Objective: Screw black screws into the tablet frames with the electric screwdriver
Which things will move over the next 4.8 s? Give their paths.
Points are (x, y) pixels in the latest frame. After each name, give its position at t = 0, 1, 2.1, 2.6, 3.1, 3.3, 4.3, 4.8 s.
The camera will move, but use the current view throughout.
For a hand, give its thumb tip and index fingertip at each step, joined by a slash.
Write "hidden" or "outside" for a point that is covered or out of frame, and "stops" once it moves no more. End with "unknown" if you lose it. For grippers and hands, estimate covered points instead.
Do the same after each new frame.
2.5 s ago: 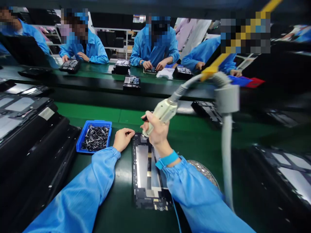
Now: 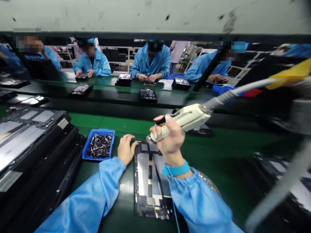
cream electric screwdriver: (182, 121) (242, 178) (269, 198) outside (247, 229) (230, 231) (306, 217) (256, 184)
black tablet frame: (153, 180) (134, 114) (117, 114) stops
black tablet frame: (199, 129) (199, 129) (182, 118) (162, 135) (160, 188) stops
left hand: (138, 146)/(139, 144) (137, 127)/(135, 120) (175, 114)/(169, 112) (146, 133)/(139, 124) (130, 166)/(125, 166) (109, 145)/(107, 145) (158, 163)/(159, 165) (138, 137)/(137, 138)
right hand: (164, 117)/(155, 122) (217, 168)/(211, 177) (243, 187)/(220, 178) (286, 195)/(251, 186) (217, 224)/(191, 209) (205, 228)/(183, 213) (276, 205)/(238, 197) (227, 173)/(216, 173)

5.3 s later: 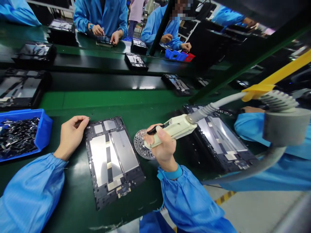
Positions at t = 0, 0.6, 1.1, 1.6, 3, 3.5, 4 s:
cream electric screwdriver: (174, 129) (167, 124) (84, 99) (78, 98) (152, 165) (203, 178) (306, 203)
black tablet frame: (114, 160) (114, 160) (114, 160) (114, 160) (83, 88) (69, 84) (69, 84)
black tablet frame: (219, 139) (219, 139) (219, 139) (219, 139) (219, 139) (230, 137) (188, 89)
left hand: (88, 120)/(87, 120) (86, 127)/(88, 128) (88, 127)/(91, 128) (88, 127)/(92, 128) (128, 100)/(128, 100) (206, 119)/(189, 125) (153, 70)/(148, 80)
right hand: (156, 127)/(151, 129) (152, 122)/(140, 127) (62, 97)/(69, 107) (58, 100)/(68, 110) (141, 183)/(130, 169) unknown

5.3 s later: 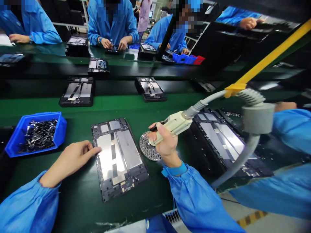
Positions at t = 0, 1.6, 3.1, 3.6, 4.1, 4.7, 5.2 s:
cream electric screwdriver: (173, 126) (175, 124) (138, 187) (145, 197) (194, 131) (175, 128) (174, 129)
small metal bracket: hidden hidden hidden (94, 177) (77, 164) (98, 120) (93, 122)
left hand: (101, 147)/(90, 155) (50, 140)/(51, 136) (70, 161)/(84, 151) (88, 170)/(89, 169) (86, 156)/(85, 153) (99, 122)/(94, 120) (92, 123)/(89, 123)
right hand: (156, 123)/(154, 129) (158, 120)/(153, 126) (126, 195)/(115, 188) (138, 209)/(118, 193) (176, 127)/(164, 131) (155, 125)/(154, 128) (157, 127)/(153, 130)

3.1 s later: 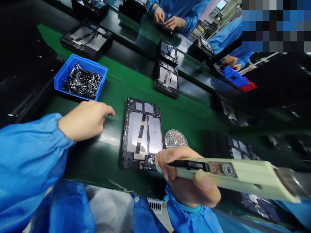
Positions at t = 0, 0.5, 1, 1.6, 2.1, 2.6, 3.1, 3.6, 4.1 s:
cream electric screwdriver: (228, 175) (243, 189) (267, 150) (229, 137) (233, 137) (244, 136) (186, 68) (156, 68) (168, 60)
small metal bracket: hidden (112, 141) (107, 123) (137, 92) (130, 91) (130, 97) (129, 100) (128, 101) (127, 97)
left hand: (99, 118)/(111, 114) (109, 133)/(109, 133) (118, 119)/(113, 117) (140, 93)/(131, 90) (130, 92)/(125, 90) (129, 96)/(126, 97) (127, 99)/(128, 100) (127, 99)/(128, 101) (123, 96)/(125, 98)
right hand: (199, 175)/(170, 162) (225, 194)/(181, 168) (249, 136)/(216, 134) (210, 124)/(199, 127) (217, 126)/(198, 128) (224, 124)/(204, 124) (165, 59)/(152, 74) (140, 57)/(135, 71) (159, 43)/(146, 62)

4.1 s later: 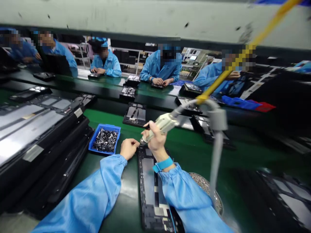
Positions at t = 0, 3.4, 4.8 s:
cream electric screwdriver: (160, 127) (254, 188) (234, 229)
left hand: (137, 143)/(138, 145) (135, 147)/(132, 149) (154, 175)/(154, 179)
right hand: (152, 121)/(148, 127) (227, 176)/(216, 178) (223, 229)/(190, 208)

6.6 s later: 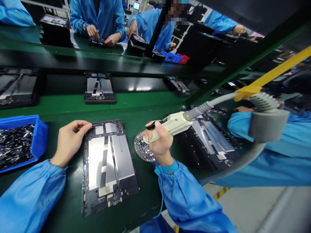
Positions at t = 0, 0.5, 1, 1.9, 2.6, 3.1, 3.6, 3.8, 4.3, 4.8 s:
cream electric screwdriver: (171, 126) (180, 128) (117, 107) (91, 99) (99, 98) (97, 99) (94, 100) (89, 104) stops
left hand: (91, 125)/(89, 126) (88, 124)/(88, 127) (91, 125)/(91, 127) (90, 125)/(93, 127) (90, 128)/(93, 131) (90, 128)/(94, 131) (88, 134)/(90, 124) (87, 137)/(90, 125) (89, 136)/(93, 128) (90, 136)/(93, 129)
right hand: (155, 122)/(149, 126) (164, 124)/(150, 127) (95, 106)/(96, 114) (73, 96)/(75, 105) (78, 92)/(80, 103) (76, 94)/(79, 106) (73, 96)/(77, 107) (70, 100)/(75, 110) (71, 99)/(75, 108) (67, 99)/(73, 109)

